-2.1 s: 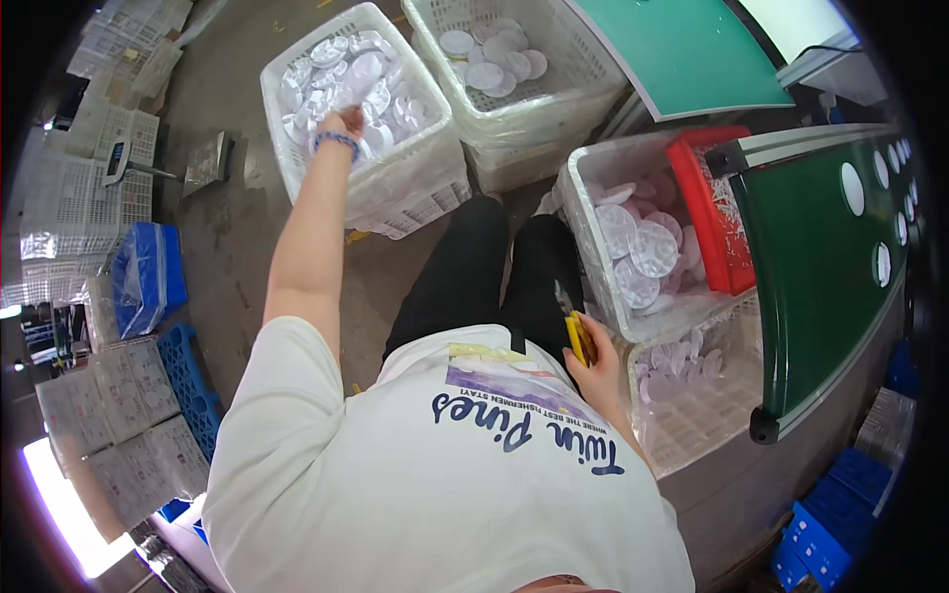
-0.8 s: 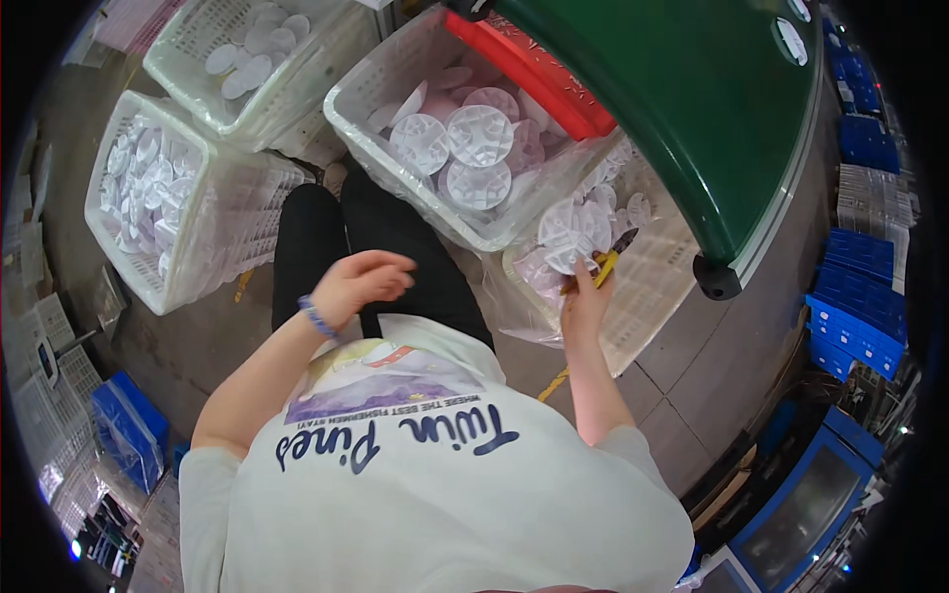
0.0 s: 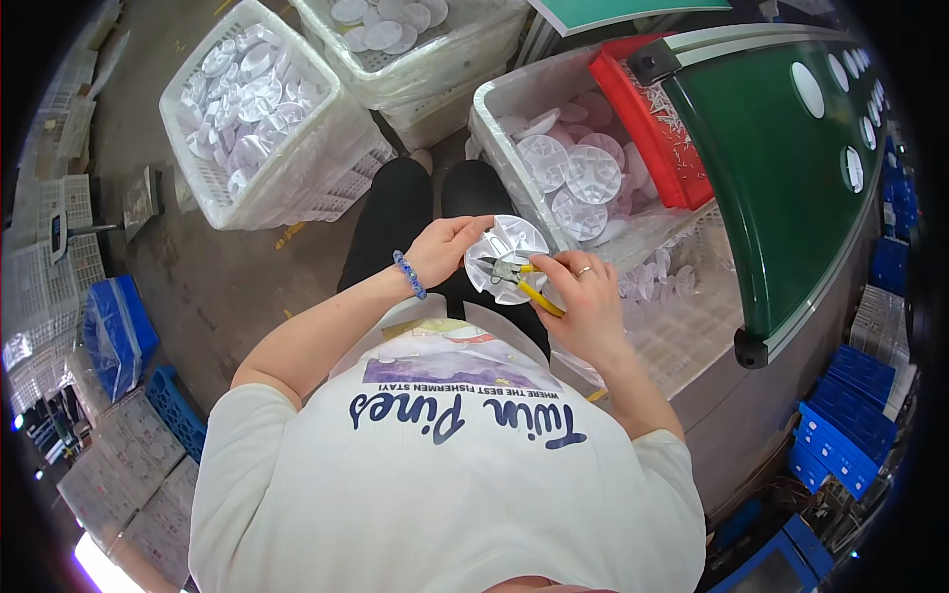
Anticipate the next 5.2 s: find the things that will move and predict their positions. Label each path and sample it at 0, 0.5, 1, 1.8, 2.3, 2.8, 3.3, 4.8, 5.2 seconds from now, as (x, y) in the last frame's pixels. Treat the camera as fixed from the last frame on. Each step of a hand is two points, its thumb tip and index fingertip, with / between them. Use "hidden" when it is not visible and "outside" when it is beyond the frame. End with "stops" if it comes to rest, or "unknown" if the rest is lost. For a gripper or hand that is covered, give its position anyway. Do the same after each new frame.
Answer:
yellow-handled cutters: (525, 282) (502, 280) (500, 295) (556, 254) (546, 234) (633, 264) (595, 288) (583, 269) (588, 257)
white notched plastic disc: (506, 258) (495, 274) (485, 290) (510, 266) (476, 223) hidden hidden hidden hidden
left hand: (485, 226)/(496, 224) (477, 236)/(486, 239) (477, 260)/(479, 249) (486, 236)/(495, 256) (428, 213)/(439, 230) (391, 198)/(410, 207) (404, 232)/(418, 245) (500, 266)/(502, 268) (499, 238)/(504, 242)
right hand: (547, 302)/(543, 262) (538, 300)/(520, 260) (523, 310)/(509, 278) (528, 278)/(546, 249) (524, 258)/(539, 227) (615, 268)/(629, 259) (593, 303)/(599, 288) (560, 280)/(573, 263) (562, 270)/(569, 257)

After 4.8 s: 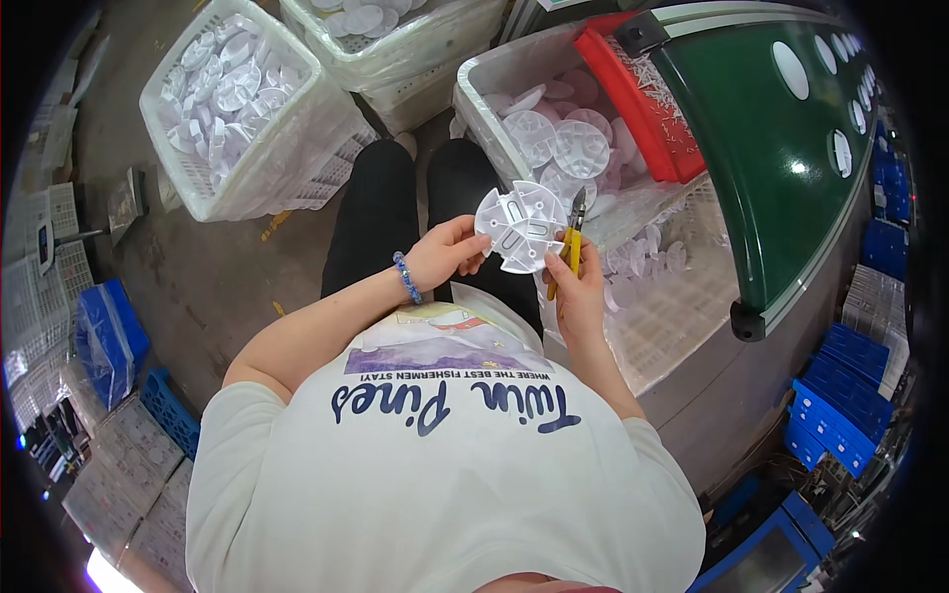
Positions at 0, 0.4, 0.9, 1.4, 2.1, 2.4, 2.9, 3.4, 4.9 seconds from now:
yellow-handled cutters: (574, 242) (579, 230) (549, 245) (503, 248) (502, 253) (583, 240) (598, 272) (599, 251) (501, 258)
white notched plastic disc: (520, 227) (525, 228) (499, 216) (496, 236) (470, 245) (226, 147) hidden hidden hidden
left hand: (489, 241)/(492, 243) (487, 212)/(493, 217) (473, 229)/(473, 219) (467, 243)/(473, 206) (433, 215)/(439, 208) (274, 126)/(295, 121) (355, 194)/(369, 190) (384, 213)/(403, 210) (465, 241)/(471, 228)
right hand: (551, 253)/(564, 236) (553, 243)/(559, 229) (550, 262)/(565, 221) (540, 269)/(520, 227) (526, 268)/(514, 236) (574, 262)/(582, 226) (587, 282)/(596, 274) (583, 255)/(594, 250) (525, 278)/(512, 239)

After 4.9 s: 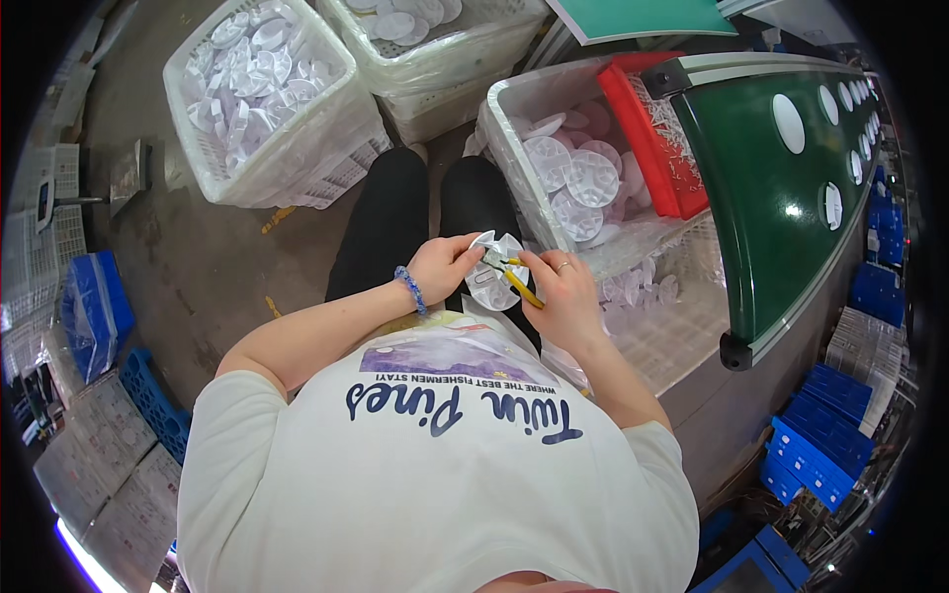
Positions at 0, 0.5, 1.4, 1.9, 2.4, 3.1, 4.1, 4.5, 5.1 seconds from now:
yellow-handled cutters: (513, 274) (511, 284) (622, 281) (575, 280) (651, 309) (578, 261) (566, 242) (519, 270) (511, 272)
white notched plastic disc: hidden hidden hidden hidden (623, 289) (524, 253) (508, 259) (501, 262) (496, 260)
left hand: (480, 255)/(485, 243) (486, 257)/(490, 248) (321, 150)/(334, 148) (314, 210)/(324, 205) (440, 211)/(446, 225) (489, 250)/(493, 245) (491, 249)/(498, 231) (482, 254)/(495, 224) (478, 241)/(481, 232)
right hand: (534, 296)/(526, 258) (524, 305)/(522, 272) (611, 291)/(623, 280) (567, 288)/(579, 281) (631, 304)/(647, 298) (556, 275)/(563, 253) (543, 272)/(558, 232) (550, 299)/(533, 251) (533, 297)/(518, 253)

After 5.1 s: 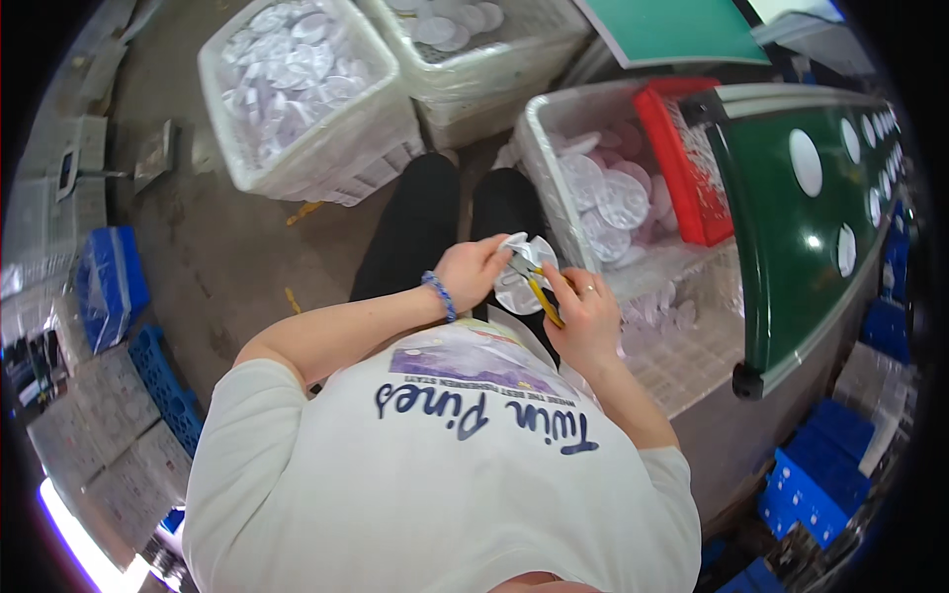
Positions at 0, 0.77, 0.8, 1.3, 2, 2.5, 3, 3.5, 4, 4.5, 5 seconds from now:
yellow-handled cutters: (540, 288) (616, 280) (627, 280) (615, 305) (652, 342) (633, 304) (560, 289) (538, 297) (595, 284) (638, 321) (650, 315)
white notched plastic disc: (525, 274) (320, 51) (320, 51) hidden hidden hidden hidden hidden hidden hidden hidden
white notched plastic disc: hidden hidden hidden hidden (634, 317) (585, 306) (542, 283) (519, 290) (343, 51) hidden hidden
left hand: (509, 255)/(512, 245) (332, 103)/(345, 104) (333, 102)/(345, 103) (357, 198)/(362, 203) (603, 233)/(611, 228) (577, 294)/(595, 269) (523, 273)/(541, 244) (507, 265)/(516, 253) (344, 111)/(362, 109) (424, 202)/(439, 207) (411, 230)/(422, 235)
right hand: (558, 314)/(548, 269) (599, 298)/(617, 266) (609, 298)/(630, 271) (601, 306)/(604, 305) (638, 338)/(648, 337) (612, 319)/(626, 293) (580, 321)/(581, 276) (553, 318)/(550, 282) (586, 300)/(602, 270) (627, 323)/(636, 319) (637, 305)/(649, 315)

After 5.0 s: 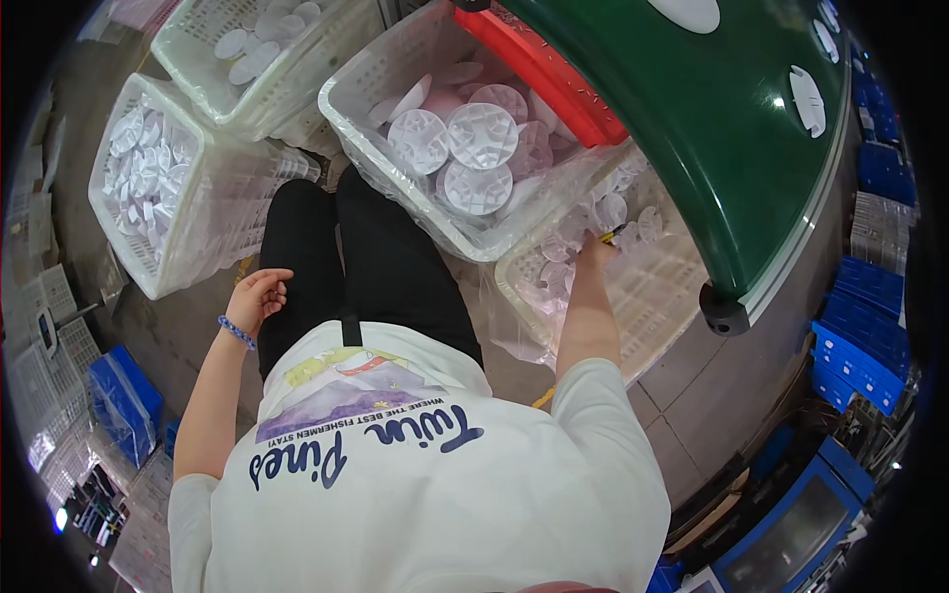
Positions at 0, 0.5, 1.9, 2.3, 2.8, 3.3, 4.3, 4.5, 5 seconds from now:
yellow-handled cutters: (607, 237) (612, 257) (399, 288) (447, 246) (713, 6) outside (355, 320) (396, 268) (371, 280)
white notched plastic disc: hidden (553, 270) (389, 291) hidden hidden hidden hidden hidden hidden
white round plastic disc: (685, 10) (685, 10) (685, 10) (685, 10) (668, 2) outside (375, 228) (383, 241) (378, 257)
left hand: (275, 274)/(288, 273) (390, 259)/(408, 252) (358, 267)/(363, 262) (186, 208)/(198, 199) (280, 236)/(295, 229) (295, 234)/(310, 228) (336, 253)/(359, 233) (343, 263)/(357, 245) (333, 271)/(353, 256)
right hand: (586, 232)/(606, 238) (584, 257)/(602, 245) (425, 304)/(406, 274) (453, 264)/(453, 224) (674, 8)/(718, 8) outside (381, 300)/(358, 294) (391, 287)/(385, 258) (422, 292)/(370, 261)

